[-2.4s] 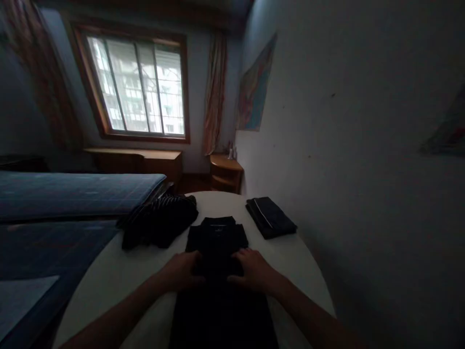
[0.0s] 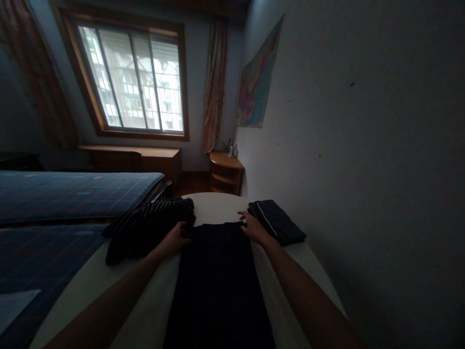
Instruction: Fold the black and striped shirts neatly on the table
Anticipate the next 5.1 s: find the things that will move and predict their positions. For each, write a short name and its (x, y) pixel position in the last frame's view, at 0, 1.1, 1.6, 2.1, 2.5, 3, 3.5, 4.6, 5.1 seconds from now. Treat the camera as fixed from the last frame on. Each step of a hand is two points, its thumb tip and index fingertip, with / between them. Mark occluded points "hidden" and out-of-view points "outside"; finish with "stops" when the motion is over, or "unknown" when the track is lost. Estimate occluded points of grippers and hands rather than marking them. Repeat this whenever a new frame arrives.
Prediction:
dark navy polo shirt: (217, 281) (216, 287) (217, 294) (219, 295) (219, 292) (219, 292) (219, 292) (218, 293) (218, 328)
left hand: (191, 240)/(187, 224) outside/(169, 297) outside/(174, 320) (205, 340)/(217, 300) (204, 291)/(206, 266) (203, 256)/(196, 240) (210, 248)/(207, 233) (202, 234)/(204, 228) (189, 288)/(197, 275)
right hand: (243, 228)/(237, 214) outside/(256, 317) outside/(257, 348) outside/(214, 310) (227, 301)/(226, 277) (231, 255)/(235, 240) (224, 244)/(226, 232) (237, 231)/(238, 226) (249, 277)/(247, 265)

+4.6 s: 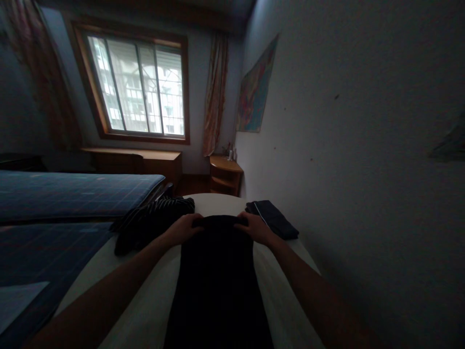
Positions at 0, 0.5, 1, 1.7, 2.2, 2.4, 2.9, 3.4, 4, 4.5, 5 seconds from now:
dark navy polo shirt: (217, 281) (217, 305) (217, 315) (219, 317) (218, 312) (218, 312) (226, 312) (227, 314) (217, 315) (217, 315) (224, 317)
left hand: (202, 228)/(205, 224) (191, 271)/(199, 261) (183, 335)/(197, 336) (192, 338)/(202, 339) (212, 307)/(212, 273) (213, 308)/(212, 274) (212, 307)/(212, 274) (212, 309)/(215, 275) (207, 302)/(203, 274) (208, 308)/(209, 277) (201, 329)/(209, 290)
right hand: (235, 226)/(236, 222) (244, 262)/(243, 253) (257, 331)/(247, 326) outside (219, 324)/(222, 280) (220, 314)/(226, 277) (260, 275)/(249, 264) (261, 267)/(251, 267) (224, 313)/(228, 275) (220, 327)/(225, 279) (228, 280)/(228, 264)

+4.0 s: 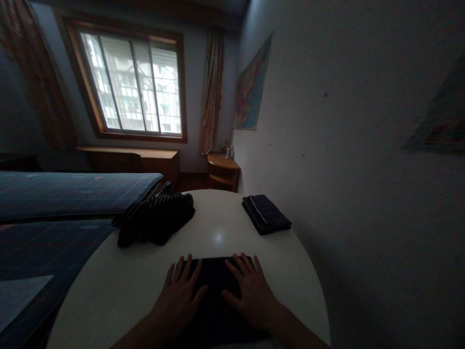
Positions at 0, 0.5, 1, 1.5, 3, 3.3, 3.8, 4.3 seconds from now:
dark navy polo shirt: (217, 296) (217, 296) (222, 296) (232, 278) (240, 277) (244, 265) (250, 228) (255, 204)
left hand: (207, 286)/(202, 262) (208, 291)/(209, 264) (201, 308)/(208, 274) (196, 290)/(222, 284) (216, 264)/(212, 244) (211, 260)/(210, 242) (212, 262)/(209, 244) (211, 264)/(209, 246)
right hand: (222, 293)/(226, 261) (218, 304)/(223, 265) (226, 265)/(225, 252) (245, 256)/(247, 254) (242, 250)/(245, 250) (248, 240)/(249, 236) (251, 211)/(251, 204) (255, 187)/(253, 183)

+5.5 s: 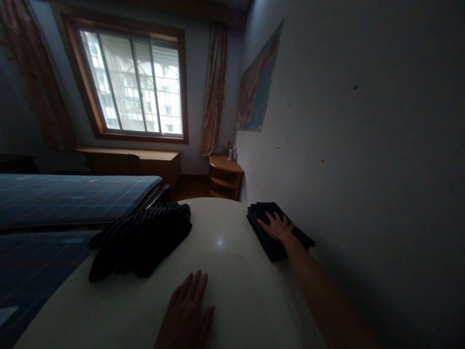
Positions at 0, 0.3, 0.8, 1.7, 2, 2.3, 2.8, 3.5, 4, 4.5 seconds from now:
plain black shirt: (142, 248) (142, 248) (142, 248) (142, 248) (147, 242) (146, 242) (148, 259) (157, 284) (161, 274) (205, 299)
black shirt with white stripes: (141, 218) (141, 218) (141, 218) (141, 218) (142, 220) (149, 218) (145, 226) (169, 234) (161, 317) (140, 255)
left hand: (208, 305)/(206, 277) (208, 306)/(207, 277) (208, 305)/(207, 278) (164, 270)/(170, 246) (145, 255)/(154, 249) (139, 231)/(143, 225) (144, 218)/(149, 211) (150, 251)/(156, 242) (130, 231)/(138, 225) (130, 224)/(130, 225)
right hand: (258, 220)/(267, 213) (268, 214)/(273, 210) (234, 267)/(238, 248) (233, 270)/(238, 253) stops

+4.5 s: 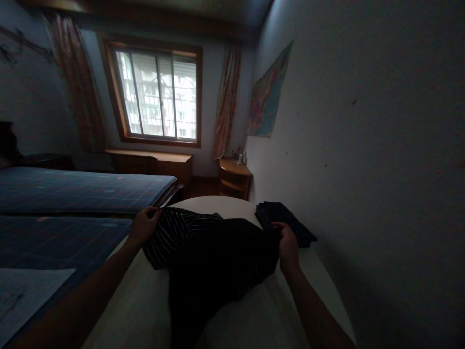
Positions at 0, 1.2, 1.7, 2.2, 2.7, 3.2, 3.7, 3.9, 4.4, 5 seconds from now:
plain black shirt: (222, 267) (248, 257) (248, 255) (246, 256) (245, 259) (243, 262) (240, 265) (242, 271) (236, 279) (231, 278)
black shirt with white stripes: (171, 233) (181, 230) (184, 230) (175, 230) (163, 229) stops
left hand: (163, 209)/(162, 211) (155, 202)/(161, 194) (191, 245)/(203, 225) unknown
right hand: (281, 228)/(271, 223) (268, 246)/(268, 236) (243, 267)/(254, 242) (254, 266)/(252, 243) (261, 259)/(256, 242) (247, 274)/(249, 241) (259, 250)/(256, 245) (260, 249)/(257, 239) (255, 264)/(249, 252) (246, 267)/(247, 242)

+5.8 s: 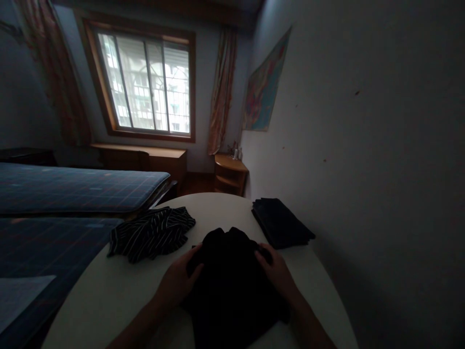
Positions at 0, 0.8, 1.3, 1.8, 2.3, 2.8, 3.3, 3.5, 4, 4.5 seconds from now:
plain black shirt: (232, 286) (229, 274) (228, 285) (224, 261) (226, 262) (228, 266) (228, 256) (227, 257) (224, 260) (222, 249)
left hand: (200, 264)/(203, 244) (194, 242)/(193, 218) (184, 251)/(192, 244) (189, 227)/(193, 216) (194, 259)/(200, 258) (175, 284)/(182, 275) (200, 273)/(204, 272) (193, 266)/(197, 265) (189, 264)/(194, 261) (158, 252)/(165, 247)
right hand: (257, 251)/(257, 248) (256, 239)/(255, 223) (262, 251)/(253, 241) (252, 221)/(254, 207) (260, 263)/(244, 249) (249, 262)/(246, 258) (228, 284)/(227, 273) (231, 282)/(230, 279) (244, 271)/(244, 272) (285, 247)/(284, 244)

